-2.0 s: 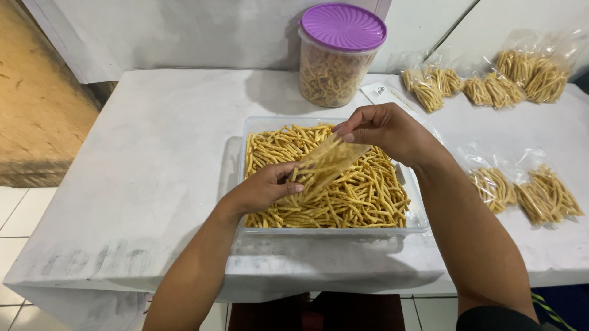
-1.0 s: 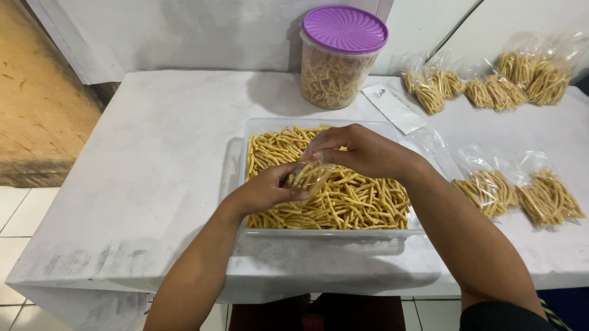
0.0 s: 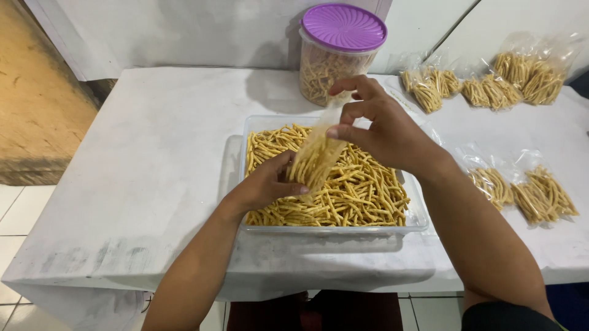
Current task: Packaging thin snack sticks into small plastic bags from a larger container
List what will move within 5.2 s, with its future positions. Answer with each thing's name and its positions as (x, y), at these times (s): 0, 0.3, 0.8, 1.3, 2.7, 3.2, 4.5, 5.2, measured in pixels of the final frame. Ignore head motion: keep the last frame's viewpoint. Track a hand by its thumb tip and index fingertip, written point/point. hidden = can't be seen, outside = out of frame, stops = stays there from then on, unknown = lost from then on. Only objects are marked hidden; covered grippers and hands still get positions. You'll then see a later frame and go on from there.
small clear plastic bag of snack sticks: (318, 154) (325, 162) (320, 165) (321, 164) (307, 179) (305, 174) (302, 157) (302, 163)
left hand: (308, 193)/(310, 167) (309, 191)/(315, 166) (308, 194)/(315, 167) (306, 189)/(315, 173) (297, 179)/(311, 161) (294, 171)/(309, 155) (307, 181)/(310, 159) (306, 176)/(315, 162)
right hand: (328, 135)/(344, 138) (355, 125)/(339, 130) (343, 154)/(336, 147) (335, 139)/(335, 138) (330, 161)/(320, 162) (327, 140)/(313, 151) (321, 127)/(317, 129) (311, 150)/(311, 151)

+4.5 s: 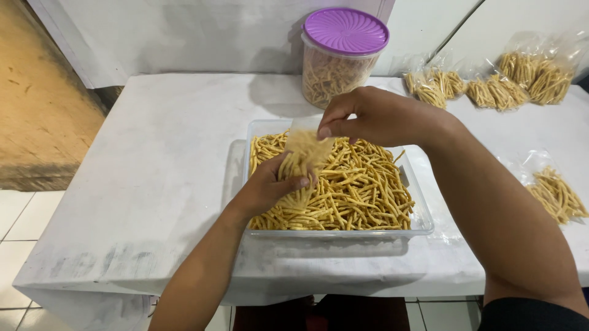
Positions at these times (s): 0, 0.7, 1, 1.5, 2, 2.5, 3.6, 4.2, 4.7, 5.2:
thin yellow snack stick: hidden hidden hidden hidden hidden hidden (323, 150) (381, 109) hidden hidden
left hand: (309, 185)/(312, 163) (308, 180)/(317, 166) (308, 187)/(315, 170) (312, 184)/(317, 171) (310, 181)/(317, 168) (308, 187)/(314, 163) (311, 191)/(315, 175) (307, 182)/(319, 175) (306, 187)/(318, 182) (311, 182)/(314, 185)
right hand: (321, 131)/(318, 133) (313, 154)/(313, 155) (314, 136)/(312, 137) (319, 135)/(312, 143) (318, 149)/(304, 155) (330, 155)/(331, 160) (331, 134)/(324, 137) (398, 100)/(393, 93) (307, 168)/(296, 159) (307, 173)/(294, 167)

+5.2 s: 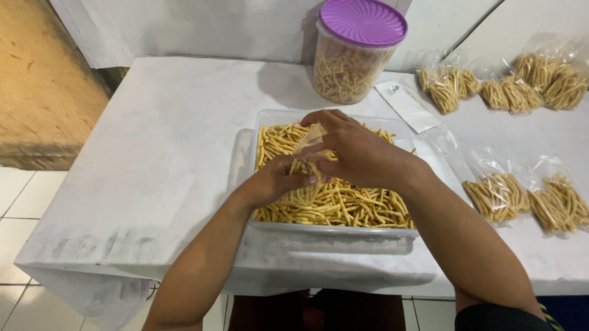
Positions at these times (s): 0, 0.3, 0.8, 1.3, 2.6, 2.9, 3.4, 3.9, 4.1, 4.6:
small clear plastic bag of snack sticks: (308, 161) (302, 163) (308, 163) (327, 153) (341, 142) (343, 138) (342, 137) (342, 128) (345, 125) (335, 117)
left hand: (323, 175)/(326, 178) (316, 178)/(321, 176) (323, 178)/(332, 171) (322, 184)/(326, 161) (331, 161)/(333, 146) (330, 155)/(333, 137) (324, 163)/(330, 135) (315, 143)/(319, 127) (314, 135)/(320, 117) (299, 122)/(298, 122)
right hand: (319, 166)/(306, 158) (314, 173)/(303, 168) (318, 167)/(302, 164) (349, 141)/(356, 139) (360, 136)/(353, 134) (366, 130)/(364, 131) (368, 123)/(359, 118) (380, 102)/(379, 102) (387, 97)/(384, 97) (386, 98)/(384, 97)

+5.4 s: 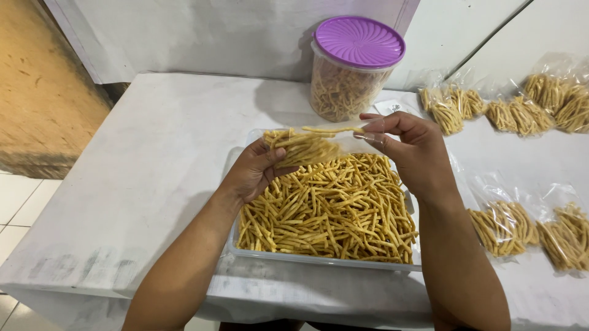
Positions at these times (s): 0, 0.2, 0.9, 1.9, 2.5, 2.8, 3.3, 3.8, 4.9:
small clear plastic bag of snack sticks: (313, 146) (312, 149) (314, 149) (309, 144) (313, 150) (309, 146) (316, 191) (323, 173) (303, 138)
left hand: (284, 151)/(288, 140) (287, 153)/(291, 140) (287, 152)/(290, 147) (282, 144)/(283, 143) (287, 153)/(293, 144) (274, 144)/(288, 140) (299, 206)/(317, 191) (312, 206)/(321, 186) (301, 169)/(299, 145)
right hand: (362, 138)/(367, 130) (354, 141)/(357, 134) (349, 139)/(345, 138) (340, 156)/(333, 134) (336, 159)/(328, 137) (357, 144)/(348, 146) (343, 171)/(342, 180) (356, 150)/(357, 149) (381, 152)/(372, 145)

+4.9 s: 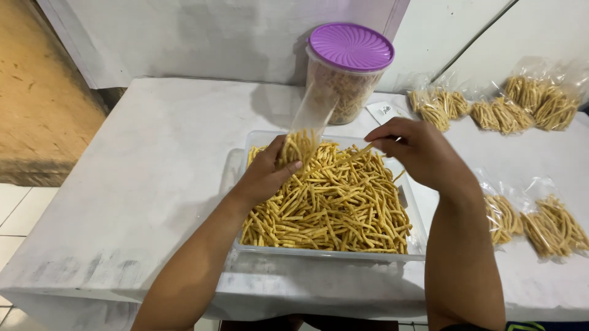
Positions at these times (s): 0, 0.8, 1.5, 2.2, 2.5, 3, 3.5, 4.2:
small clear plastic bag of snack sticks: (305, 136) (318, 149) (313, 148) (315, 157) (320, 161) (284, 121) (289, 125) (319, 155)
thin yellow snack stick: (359, 154) (355, 140) (324, 134) hidden hidden hidden hidden hidden
left hand: (303, 166)/(301, 143) (306, 168)/(302, 143) (305, 164)/(303, 140) (312, 172)/(312, 152) (309, 180)/(313, 167) (289, 144)/(283, 131) (288, 148)/(284, 135) (310, 179)/(312, 161)
right hand: (379, 147)/(370, 141) (380, 128)/(383, 122) (349, 121)/(340, 118) (331, 156)/(318, 144) (356, 153)/(355, 155) (347, 143)/(340, 131) (323, 161)/(318, 157) (399, 108)/(404, 97)

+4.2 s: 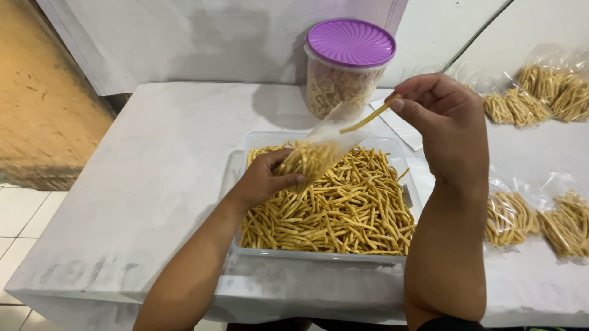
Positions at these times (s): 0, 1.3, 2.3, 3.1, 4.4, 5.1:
small clear plastic bag of snack sticks: (314, 154) (304, 166) (309, 169) (308, 177) (287, 127) (297, 130)
left hand: (304, 179)/(308, 160) (304, 169)/(309, 156) (306, 180)/(312, 161) (304, 193)/(315, 185) (292, 158)/(286, 137) (297, 165)/(290, 140)
right hand: (391, 103)/(397, 91) (320, 159)/(312, 148) (328, 158)/(323, 154) (326, 161)/(345, 173) (330, 184)/(320, 181) (371, 123)/(369, 93)

